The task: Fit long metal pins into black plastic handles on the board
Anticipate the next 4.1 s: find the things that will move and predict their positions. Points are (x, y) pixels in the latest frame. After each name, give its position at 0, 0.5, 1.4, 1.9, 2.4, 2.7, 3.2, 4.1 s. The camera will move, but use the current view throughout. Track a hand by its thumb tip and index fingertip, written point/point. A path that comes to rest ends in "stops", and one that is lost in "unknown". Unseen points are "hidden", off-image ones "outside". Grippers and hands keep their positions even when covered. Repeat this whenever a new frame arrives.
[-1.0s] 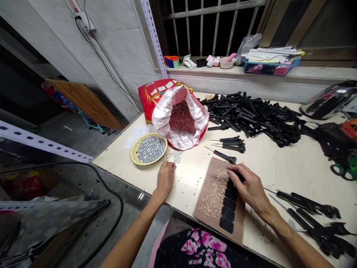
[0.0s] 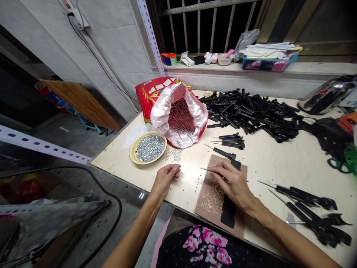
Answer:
black plastic handle with metal pin: (224, 177) (223, 175) (229, 177) (228, 177) (229, 178) (232, 179) (270, 181) (264, 190)
left hand: (180, 166)/(180, 168) (196, 167)/(196, 166) (200, 166)/(199, 165) (201, 167)/(201, 165) (203, 166)/(202, 164) (206, 167)/(205, 166) (222, 174)/(222, 160) (222, 181)/(223, 167)
right hand: (215, 174)/(207, 170) (208, 172)/(201, 167) (211, 172)/(208, 171) (210, 172)/(208, 169) (212, 172)/(210, 170) (216, 172)/(212, 170) (249, 173)/(246, 172) (247, 184)/(244, 188)

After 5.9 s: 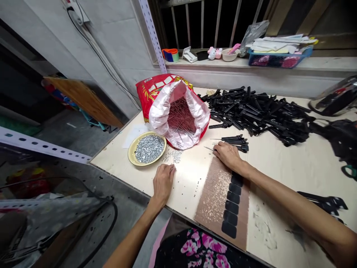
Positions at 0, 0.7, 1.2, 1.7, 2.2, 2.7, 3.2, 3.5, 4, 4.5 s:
black plastic handle with metal pin: (224, 156) (220, 171) (231, 174) (228, 180) (233, 179) (236, 183) (268, 191) (270, 185) (264, 206) (266, 202)
left hand: (174, 169)/(175, 166) (189, 164)/(189, 163) (197, 167)/(197, 164) (201, 167)/(200, 167) (205, 168)/(205, 169) (213, 169)/(211, 171) (227, 178)/(226, 171) (226, 181)/(225, 173) (223, 179)/(223, 173) (221, 177)/(221, 172)
right hand: (214, 151)/(216, 153) (205, 168)/(200, 166) (212, 171)/(209, 171) (212, 173)/(210, 177) (215, 174)/(213, 173) (221, 176)/(216, 173) (250, 183)/(245, 181) (251, 178)/(248, 178) (248, 197)/(244, 199) (250, 197)/(247, 201)

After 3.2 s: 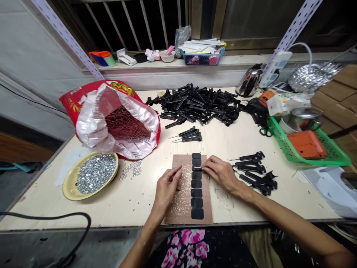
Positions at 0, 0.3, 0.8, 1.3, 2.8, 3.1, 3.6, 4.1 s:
black plastic handle with metal pin: (219, 169) (220, 163) (220, 182) (220, 179) (246, 164) hidden hidden hidden
left hand: (183, 173)/(183, 167) (183, 176)/(182, 169) (182, 175)/(183, 169) (180, 174)/(181, 169) (175, 176)/(178, 171) (173, 180)/(177, 174) (125, 186)/(128, 180) (129, 180)/(132, 180)
right hand: (204, 169)/(201, 168) (205, 164)/(204, 164) (205, 181)/(205, 184) (206, 181)/(206, 185) (231, 163)/(229, 164) (204, 142)/(203, 140) (178, 136)/(176, 137) (174, 133)/(173, 133)

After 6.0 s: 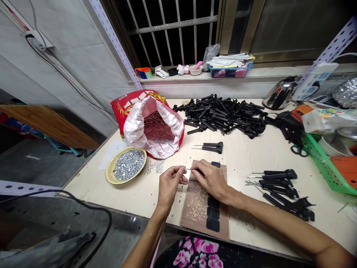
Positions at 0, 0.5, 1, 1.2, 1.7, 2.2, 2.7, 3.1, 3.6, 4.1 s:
black plastic handle with metal pin: (209, 174) (210, 175) (213, 172) (214, 173) (215, 173) (216, 173) (216, 173) (217, 174) (231, 179) (244, 190)
left hand: (184, 169)/(185, 169) (188, 169)/(188, 169) (186, 167)/(187, 168) (186, 167)/(186, 167) (189, 168)/(187, 169) (192, 168)/(190, 169) (191, 167)/(190, 169) (192, 168)/(191, 171) (201, 174)/(201, 177) (205, 185)/(206, 171)
right hand: (195, 171)/(192, 171) (195, 171)/(193, 172) (199, 170)/(197, 170) (200, 170)/(197, 169) (201, 171)/(198, 170) (201, 170)/(200, 171) (200, 170)/(200, 171) (200, 173)/(200, 172) (212, 177)/(209, 176) (226, 185)/(224, 187)

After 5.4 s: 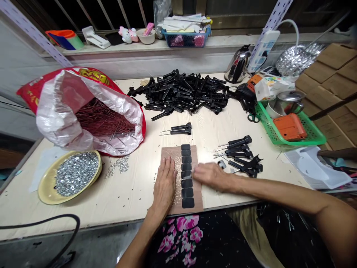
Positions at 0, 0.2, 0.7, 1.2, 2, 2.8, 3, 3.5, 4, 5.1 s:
black plastic handle with metal pin: (210, 169) (211, 160) (234, 142) (238, 142) stops
black plastic handle with metal pin: (180, 132) (180, 132) (180, 132) (181, 135) (166, 165) (177, 164) (177, 165) (178, 165) (176, 166) (184, 152)
left hand: (176, 172)/(175, 159) (176, 172)/(175, 159) (174, 174)/(175, 161) (115, 186)/(118, 178) (126, 173)/(132, 171) (139, 170)/(145, 166) (142, 169)/(149, 166) (148, 166)/(153, 164) (150, 166)/(154, 168) (166, 166)/(167, 167)
right hand: (196, 175)/(197, 179) (197, 174)/(197, 177) (206, 145)/(204, 144) (171, 132)/(170, 132) (147, 167)/(146, 166) (157, 166)/(159, 167) (159, 165)/(163, 167) (158, 165)/(159, 167) (157, 163)/(160, 168) (168, 161)/(169, 160)

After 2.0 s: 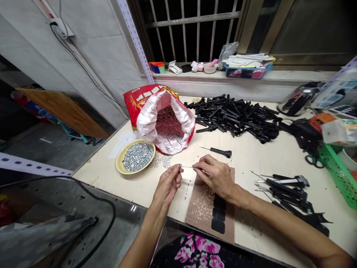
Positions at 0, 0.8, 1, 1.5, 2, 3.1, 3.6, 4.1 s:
black plastic handle with metal pin: (213, 173) (222, 176) (220, 177) (220, 177) (217, 178) (227, 168) stops
left hand: (181, 167)/(181, 167) (190, 169)/(192, 167) (192, 169)/(195, 168) (197, 168)/(198, 168) (198, 168)/(198, 172) (209, 174)/(209, 176) (198, 164)/(198, 163) (201, 163)/(200, 163)
right hand: (198, 168)/(195, 167) (205, 171)/(205, 172) (206, 171)/(207, 174) (205, 170)/(203, 172) (202, 169)/(202, 174) (210, 171)/(211, 170) (212, 167)/(209, 165) (210, 166)/(209, 166)

